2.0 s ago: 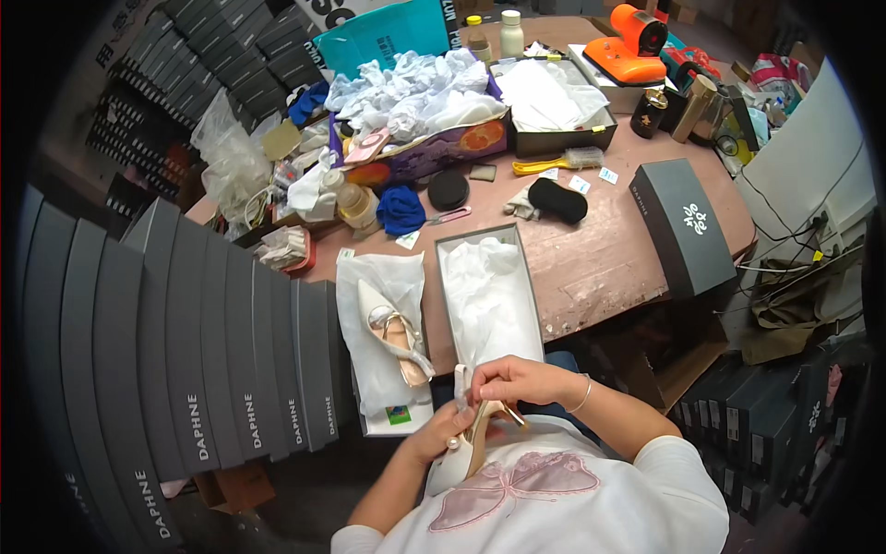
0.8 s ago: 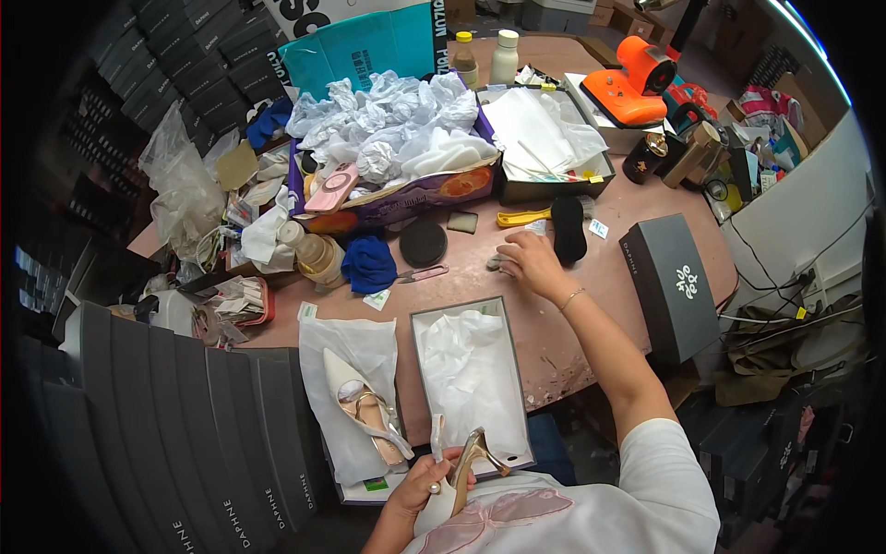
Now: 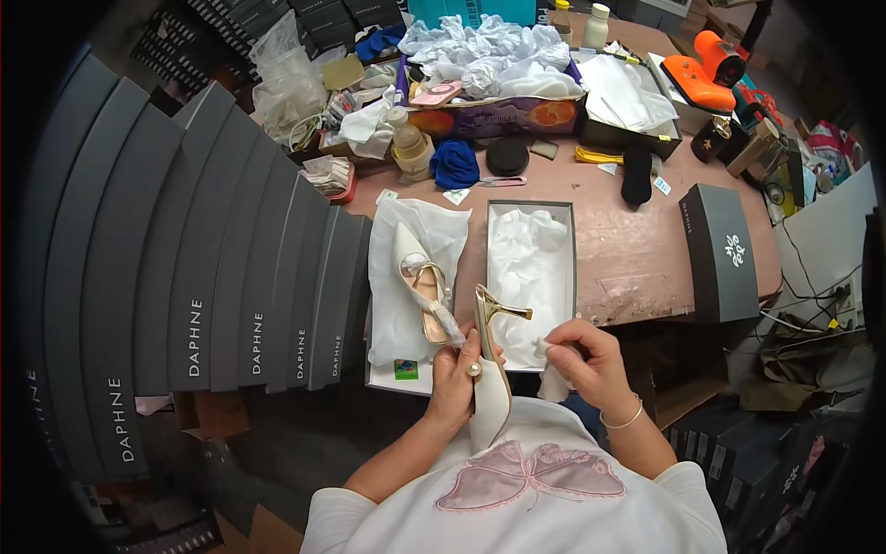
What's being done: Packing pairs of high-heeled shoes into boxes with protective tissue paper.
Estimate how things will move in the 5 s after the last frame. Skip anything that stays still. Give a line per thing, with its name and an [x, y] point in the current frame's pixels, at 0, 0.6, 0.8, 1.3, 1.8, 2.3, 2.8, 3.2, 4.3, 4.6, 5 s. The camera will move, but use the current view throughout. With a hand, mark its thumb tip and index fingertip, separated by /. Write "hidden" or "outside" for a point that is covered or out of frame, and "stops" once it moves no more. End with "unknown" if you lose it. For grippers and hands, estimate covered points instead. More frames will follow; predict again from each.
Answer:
white slingback high-heeled shoe: [489, 377] [496, 403] [495, 403] [481, 389] [482, 387] [473, 405] [463, 405] [452, 414] [483, 384] [451, 313] [439, 343]
small grey wiping cloth: [556, 374] [490, 320] [488, 320] [519, 349] [546, 322] [501, 360] [542, 333] [488, 329] [591, 251] stops
black oblong shoe sponge: [637, 175] [637, 175] [637, 175] [637, 175] [637, 175] [637, 175] [637, 175] [637, 175] [643, 169] [515, 133] [452, 272]
left hand: [468, 331]/[488, 335] [483, 352]/[500, 343] [485, 354]/[501, 342] [458, 346]/[488, 358] [462, 349]/[496, 357] [473, 357]/[498, 369] [438, 374]/[490, 381] [428, 384]/[484, 401] [469, 418]/[462, 345] [422, 301]/[457, 275] [418, 314]/[461, 295]
right hand: [549, 352]/[550, 341] [491, 344]/[491, 335] [493, 334]/[493, 328] [513, 328]/[518, 320] [526, 266]/[530, 262] [504, 362]/[505, 350] [546, 313]/[547, 307] [502, 324]/[499, 319] [641, 183]/[654, 166] [532, 152]/[525, 126] [496, 270]/[471, 245]

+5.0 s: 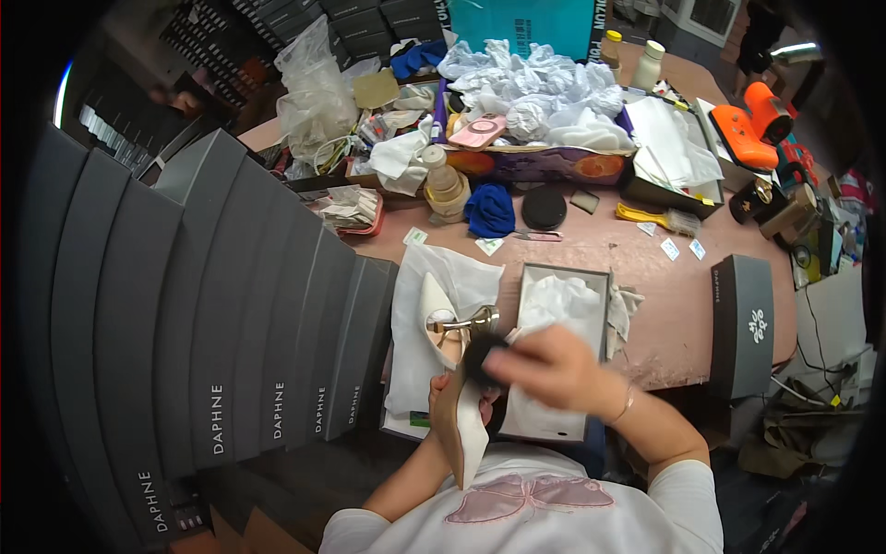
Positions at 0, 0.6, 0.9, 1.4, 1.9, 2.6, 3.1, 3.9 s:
white slingback high-heeled shoe: [460, 409] [497, 424] [465, 399] [574, 365] [551, 383] [537, 381] [625, 340] [704, 397]
white slingback high-heeled shoe: [440, 316] [440, 316] [440, 316] [431, 329] [486, 402] [476, 412] [433, 356] [439, 372]
black oblong shoe sponge: [483, 357] [623, 260] stops
white tissue shoe bag: [558, 312] [558, 312] [558, 312] [558, 312] [558, 312] [558, 312] [558, 312] [681, 272]
left hand: [441, 377]/[486, 361] [484, 451]/[507, 415] [509, 450]/[554, 425] [433, 340]/[417, 321] [501, 399]/[512, 405] [487, 402]/[505, 396] [411, 360]/[402, 339] [644, 292]/[622, 285]
right hand: [526, 351]/[504, 324] [609, 293]/[622, 254] [533, 458]/[519, 388] [599, 396]/[568, 393] [579, 407]/[544, 412] [565, 394]/[534, 395] [630, 381]/[614, 362] [703, 483]/[692, 423]

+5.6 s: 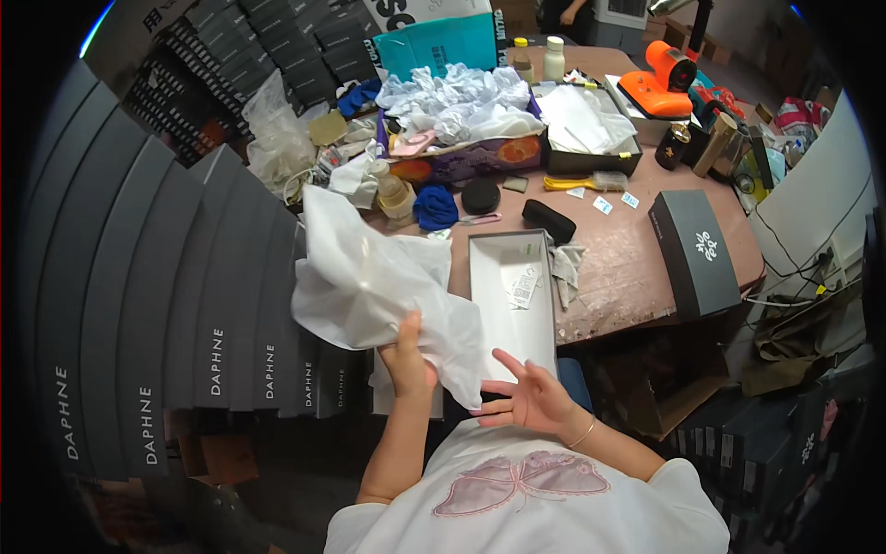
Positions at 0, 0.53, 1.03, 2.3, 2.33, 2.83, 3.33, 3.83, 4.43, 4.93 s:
white slingback high-heeled shoe: [395, 308] [395, 308] [395, 308] [522, 282] [521, 284] [454, 341] [427, 382] [418, 372] [407, 360] [373, 380]
white tissue shoe bag: [388, 294] [613, 287] [498, 324] [467, 298] stops
white tissue shoe bag: [426, 256] [426, 256] [426, 256] [404, 301] [408, 298] [372, 331] [358, 370] [351, 332] [346, 334] [325, 377]
white divider strip: [487, 298] [486, 297] [492, 250] [501, 296] stops
left hand: [416, 314]/[407, 298] [507, 328]/[516, 320] [481, 269]/[491, 256] [409, 233]/[399, 236] [406, 234]/[397, 240] [430, 368]/[418, 381] [409, 357]/[402, 336] [466, 375]/[468, 354] [406, 359]/[400, 350] [368, 372]/[360, 358]
right hand: [524, 358]/[490, 350] [630, 318]/[638, 282] [502, 370]/[507, 336] [552, 356]/[531, 340] [554, 357]/[532, 340] [491, 339]/[468, 339] [486, 366]/[456, 378] [453, 338]/[447, 309] [439, 341]/[440, 338] [440, 343]/[443, 318]

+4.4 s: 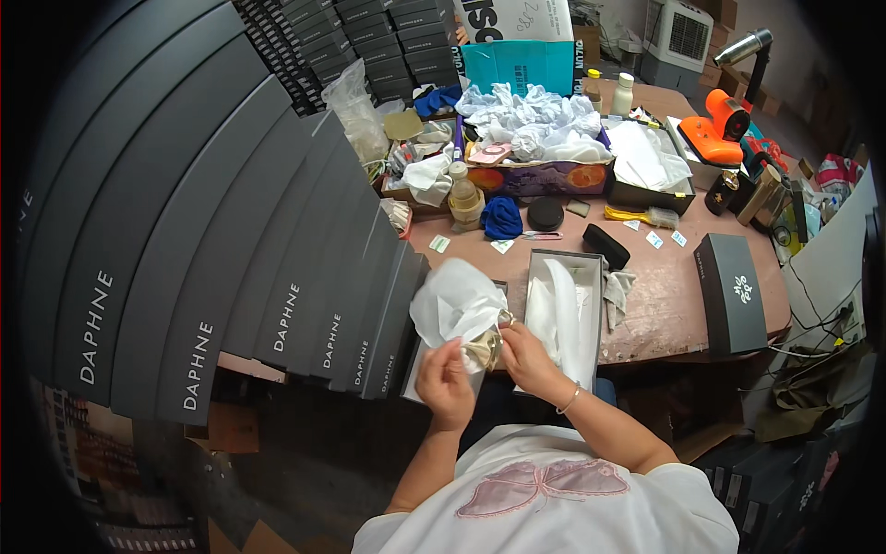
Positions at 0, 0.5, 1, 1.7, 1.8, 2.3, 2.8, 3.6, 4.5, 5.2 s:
white slingback high-heeled shoe: [483, 348] [455, 361] [435, 306] hidden hidden hidden hidden hidden hidden hidden
white tissue shoe bag: [457, 305] [453, 337] [436, 292] [438, 361] [433, 354] [579, 305] [571, 312] hidden hidden hidden
grey shoebox base: [562, 321] [562, 321] [562, 321] [562, 321] [562, 321] [562, 321] [562, 321] [558, 335] [749, 285] hidden
grey shoebox lid: [422, 367] [422, 367] [422, 367] [422, 367] [422, 367] [422, 367] [475, 328] [573, 318] [757, 274] hidden
left hand: [470, 351]/[466, 342] [425, 360]/[418, 346] [396, 319]/[386, 301] [442, 395]/[440, 371] [434, 397]/[428, 368] [547, 283]/[544, 282] [513, 339]/[504, 321] [523, 331]/[512, 317] [586, 397]/[589, 370] [530, 393]/[530, 363]
right hand: [498, 341]/[498, 339] [501, 341]/[508, 319] [502, 241]/[475, 229] [510, 465]/[489, 461] [561, 405]/[536, 390] [603, 354]/[617, 320] [560, 336]/[567, 310] [591, 327]/[591, 326] [775, 279]/[779, 259] unknown

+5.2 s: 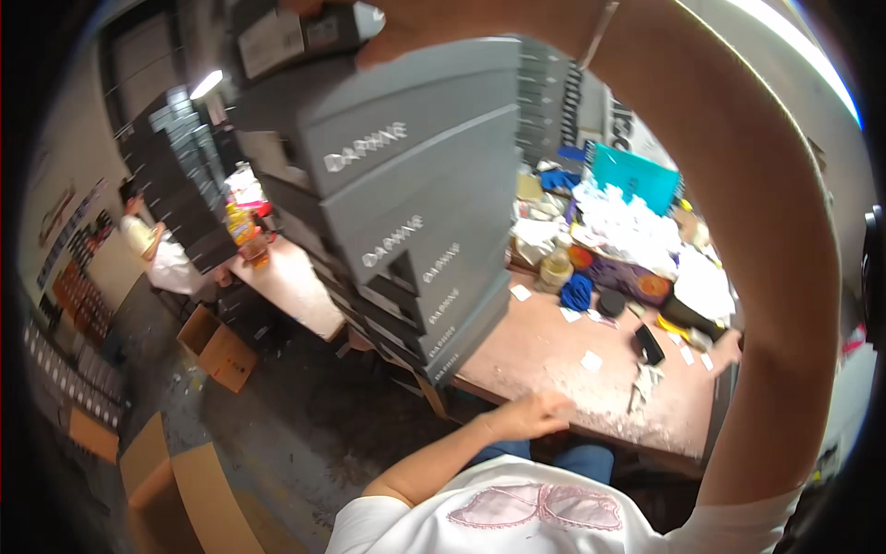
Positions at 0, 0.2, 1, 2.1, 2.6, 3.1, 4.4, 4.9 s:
grey shoebox base: [284, 42] [483, 47] [576, 375] [597, 342] stops
grey shoebox lid: [353, 24] [448, 149] [576, 373] [520, 338] stops
white tissue shoe bag: hidden hidden hidden [582, 368] [606, 353] [558, 346] [564, 340] [553, 287]
left hand: [547, 421]/[554, 397] [544, 359]/[543, 330] [532, 386]/[538, 387] [539, 383]/[540, 355] [558, 373]/[552, 348] [516, 376]/[540, 380] [523, 379]/[513, 342] [474, 231]/[493, 230]
right hand: [362, 37]/[290, 0] [600, 100]/[607, 51] [590, 400]/[603, 390] [576, 381]/[586, 356] [613, 360]/[604, 349] [581, 379]/[572, 380] [567, 413]/[577, 386] [603, 413]/[609, 392]

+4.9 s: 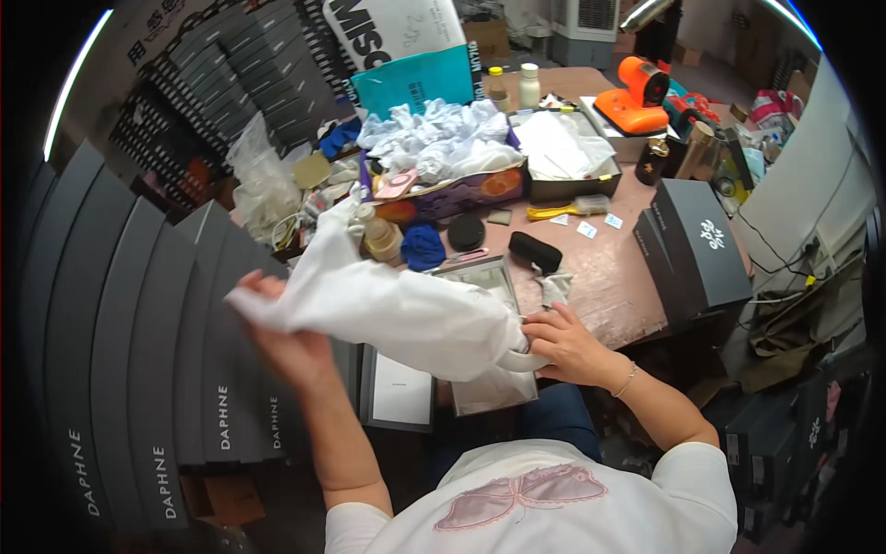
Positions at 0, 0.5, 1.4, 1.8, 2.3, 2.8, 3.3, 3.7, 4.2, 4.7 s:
white slingback high-heeled shoe: [521, 349] [497, 377] [437, 391] [435, 397] [439, 425] [466, 427] [461, 434] [451, 410] [461, 409] [474, 412]
white tissue shoe bag: [381, 305] [405, 377] [373, 372] stops
white paper stuffing wad: hidden [511, 360] [488, 310] [485, 286] [485, 286] [485, 286] [485, 286] [485, 286] [486, 282] [484, 294]
left hand: [253, 309]/[273, 286] [384, 340]/[375, 321] [432, 407]/[460, 391] [411, 412]/[446, 389] [401, 386]/[408, 373] [421, 371]/[432, 358] [416, 392]/[426, 374] [412, 384]/[443, 375] [444, 404]/[454, 378] [469, 426]/[484, 408]
right hand: [543, 372]/[535, 352] [555, 374]/[559, 372] [482, 351]/[483, 316] [412, 406]/[430, 396] [417, 443]/[435, 427] [433, 414]/[434, 385] [427, 413]/[432, 398] [429, 426]/[446, 415] [493, 300]/[476, 279] [495, 297]/[482, 286]

